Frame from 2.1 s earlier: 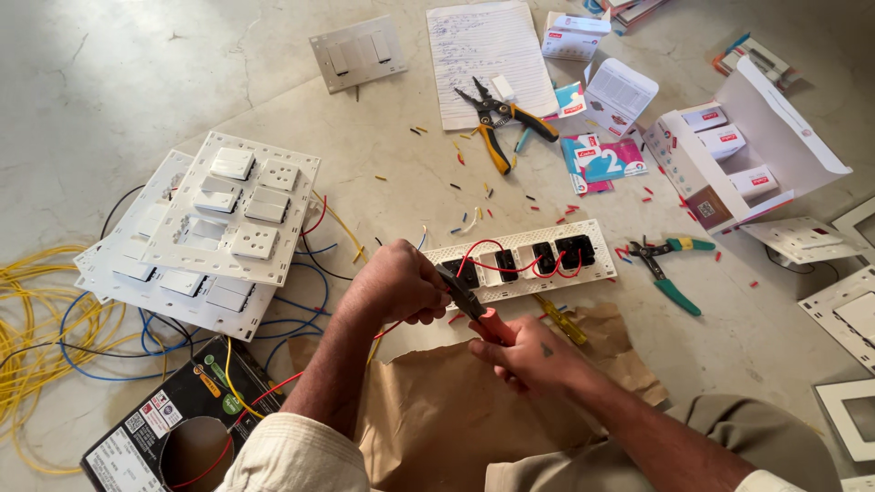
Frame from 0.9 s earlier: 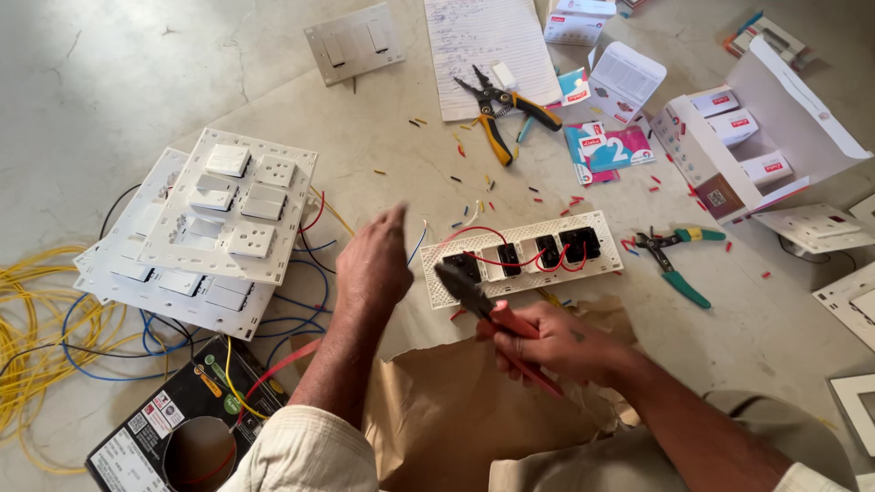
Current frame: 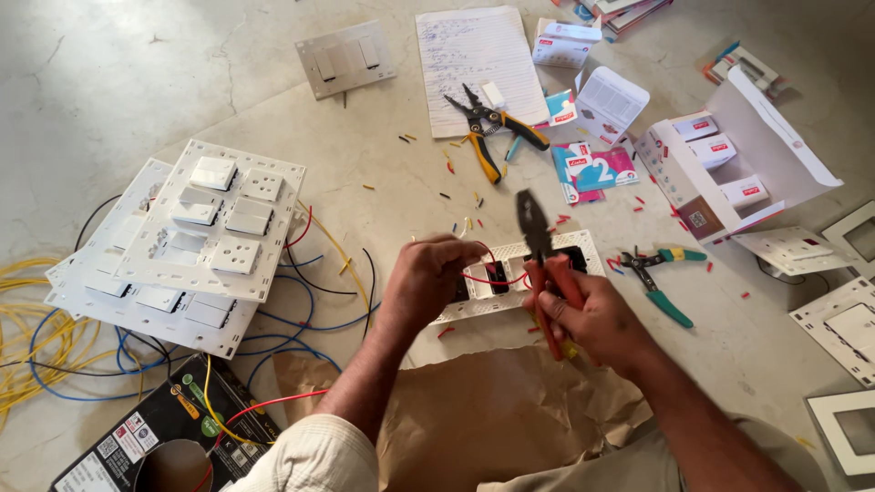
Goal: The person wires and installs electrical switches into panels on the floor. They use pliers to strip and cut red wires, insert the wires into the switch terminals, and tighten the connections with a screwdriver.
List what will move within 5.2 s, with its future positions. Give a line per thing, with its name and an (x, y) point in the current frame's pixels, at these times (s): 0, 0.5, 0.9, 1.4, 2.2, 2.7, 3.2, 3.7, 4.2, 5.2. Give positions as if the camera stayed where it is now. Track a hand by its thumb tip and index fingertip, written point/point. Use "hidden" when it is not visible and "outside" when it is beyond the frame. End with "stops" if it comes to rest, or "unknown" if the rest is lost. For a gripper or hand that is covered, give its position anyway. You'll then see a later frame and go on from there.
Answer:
red-handled pliers: (544, 268) (527, 277) (528, 277) (524, 278) (548, 267) (545, 244) stops
long white switch panel: (509, 277) (487, 291) (478, 289) (418, 287) (434, 274) (440, 279) (436, 283) (444, 277) stops
short red jumper wire: (487, 251) (485, 252) (486, 257) (473, 244) (453, 221) (489, 259) (504, 274) (504, 269) (504, 266) (515, 272)
left hand: (471, 262)/(482, 252) (485, 248)/(484, 247) (486, 252)/(500, 256) (482, 249)/(475, 273) (457, 200)/(456, 199) (486, 246)/(490, 245) (493, 276)/(501, 271) (493, 271)/(500, 268) (496, 270)/(498, 269) (514, 277)/(512, 274)
right hand: (542, 298)/(529, 281) (529, 303)/(524, 266) (534, 298)/(534, 289) (522, 299)/(519, 311) (540, 318)/(559, 287) (531, 282)/(533, 256) (517, 283)/(520, 287) (519, 287)/(524, 274) (520, 283)/(529, 261) (532, 273)/(528, 270)

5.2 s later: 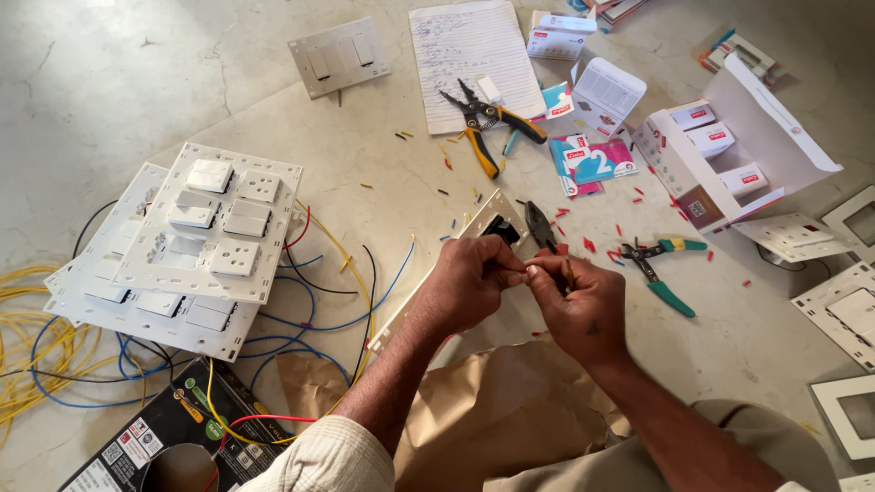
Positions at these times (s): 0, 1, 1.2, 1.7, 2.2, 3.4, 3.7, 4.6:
long white switch panel: (448, 280) (458, 290) (455, 296) (454, 213) (412, 222) (425, 198) (442, 210) (441, 213)
yellow screwdriver: hidden (556, 322) (558, 326) (558, 295) (533, 270) (537, 304) (513, 308) (514, 302)
short red jumper wire: (517, 271) (501, 277) (503, 272) (466, 219) (455, 236) (492, 239) (501, 256) (498, 252)
left hand: (516, 276)/(514, 272) (469, 274)/(435, 298) (463, 281)/(454, 309) (478, 265)/(469, 221) (439, 280)/(435, 234) (448, 256)/(440, 213) (447, 268)/(453, 217) (439, 266)/(430, 199)
right hand: (534, 271)/(530, 269) (544, 269)/(536, 267) (546, 268)/(538, 268) (543, 262)/(533, 264) (543, 274)/(540, 260) (524, 312)/(525, 288) (507, 310)/(512, 302) (505, 298)/(501, 292)

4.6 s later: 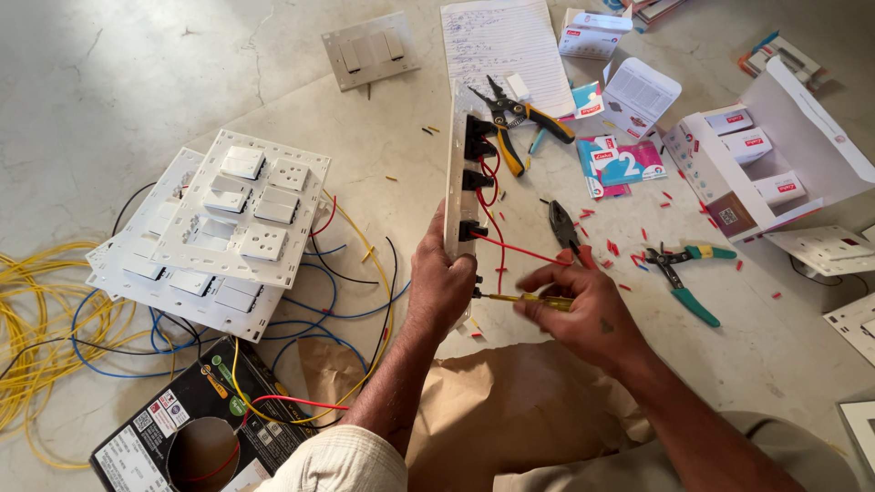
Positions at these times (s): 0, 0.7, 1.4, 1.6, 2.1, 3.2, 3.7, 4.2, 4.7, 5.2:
long white switch panel: (462, 208) (458, 210) (444, 207) (458, 208) (450, 233) (469, 244) (469, 243) (471, 244) (458, 225) (457, 221)
yellow screwdriver: (533, 301) (535, 301) (587, 300) (562, 280) (556, 275) (566, 268) (563, 266) (544, 278) (549, 290) (543, 296)
short red jumper wire: (520, 250) (519, 251) (514, 241) (510, 252) (495, 251) (498, 243) (498, 247) stops
left hand: (458, 262)/(452, 193) (457, 262)/(452, 192) (449, 261)/(445, 196) (453, 269)/(448, 201) (470, 267)/(464, 236) (478, 267)/(478, 241) (476, 265)/(474, 239) (478, 266)/(474, 238) (474, 258)/(467, 225) (477, 262)/(469, 224)
right hand: (525, 296)/(520, 290) (525, 296)/(522, 298) (559, 306)/(568, 289) (548, 274)/(554, 255) (514, 294)/(514, 286) (521, 281)/(520, 274) (519, 287)/(517, 280) (516, 291)/(515, 287) stops

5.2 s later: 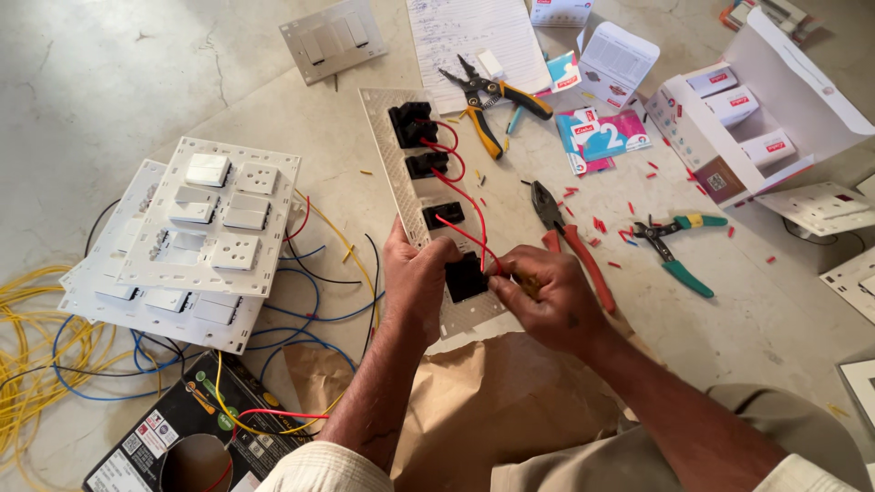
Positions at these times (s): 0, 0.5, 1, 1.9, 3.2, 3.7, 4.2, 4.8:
long white switch panel: (431, 210) (426, 206) (404, 200) (418, 196) (429, 200) (430, 199) (437, 198) (444, 202)
yellow screwdriver: (524, 282) (530, 271) (534, 275) (528, 275) (517, 287) (515, 292) (498, 291) (485, 294)
short red jumper wire: (473, 239) (464, 235) (454, 231) (463, 237) (468, 246) (468, 248) stops
left hand: (453, 251)/(443, 213) (442, 242)/(438, 206) (428, 239)/(419, 201) (434, 243)/(433, 201) (440, 247)/(432, 188) stops
right hand: (497, 281)/(492, 278) (488, 284)/(483, 267) (526, 291)/(515, 263) (515, 285)/(519, 268) (502, 299)/(516, 287) (498, 298)/(513, 286) (499, 300)/(511, 295) (489, 297)/(497, 305)

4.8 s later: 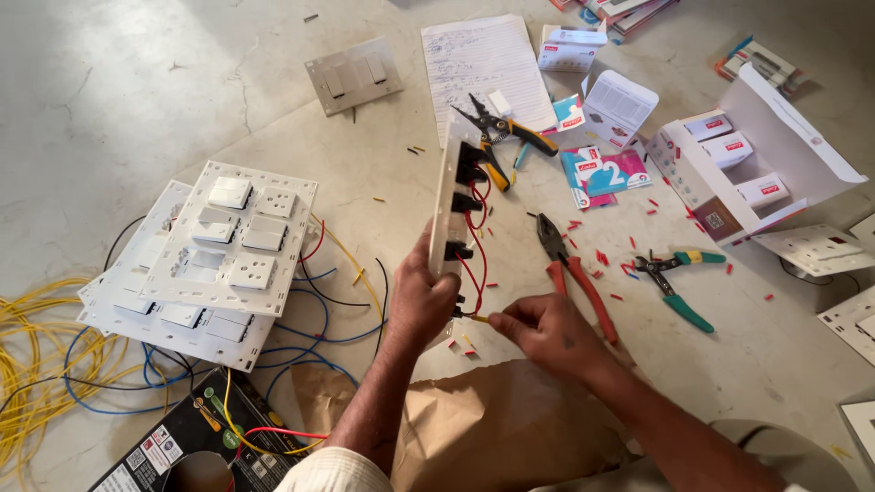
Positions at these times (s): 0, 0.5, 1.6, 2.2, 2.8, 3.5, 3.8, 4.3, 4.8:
yellow screwdriver: (489, 320) (503, 317) (493, 317) (511, 320) (497, 319) (507, 315) (499, 316) (493, 316) (500, 316)

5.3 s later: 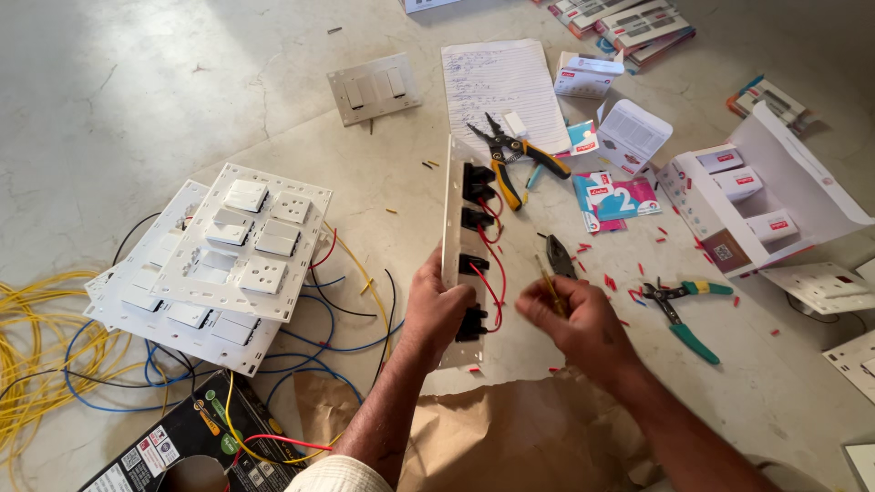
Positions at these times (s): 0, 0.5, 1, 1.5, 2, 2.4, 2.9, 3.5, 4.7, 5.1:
long white switch panel: (466, 253) (491, 265) (479, 265) (484, 265) (497, 275) (474, 264) (480, 269) (501, 272) (499, 282) (514, 296)
yellow screwdriver: (554, 294) (580, 279) (542, 321) (552, 302) (563, 297) (554, 316) (533, 337) (557, 289) hidden (587, 333)
short red jumper wire: (491, 290) (499, 302) (500, 288) (513, 301) (520, 310) (503, 296) (481, 295) (512, 311) (504, 323) (490, 319)
left hand: (465, 296)/(473, 255) (487, 289)/(495, 265) (480, 276)/(486, 267) (499, 285)/(493, 270) (497, 299)/(496, 277) (479, 288)/(481, 267) (484, 291)/(481, 269) (490, 298)/(498, 269) (487, 308)/(495, 282) (468, 294)/(462, 268)
right hand: (526, 308)/(526, 313) (557, 280)/(559, 269) (503, 328)/(512, 314) (519, 309)/(517, 296) (537, 311)/(529, 297) (527, 329)/(511, 294) (510, 341)/(503, 313) (535, 293)/(529, 300) (544, 287)/(533, 290) (568, 276)/(573, 290)

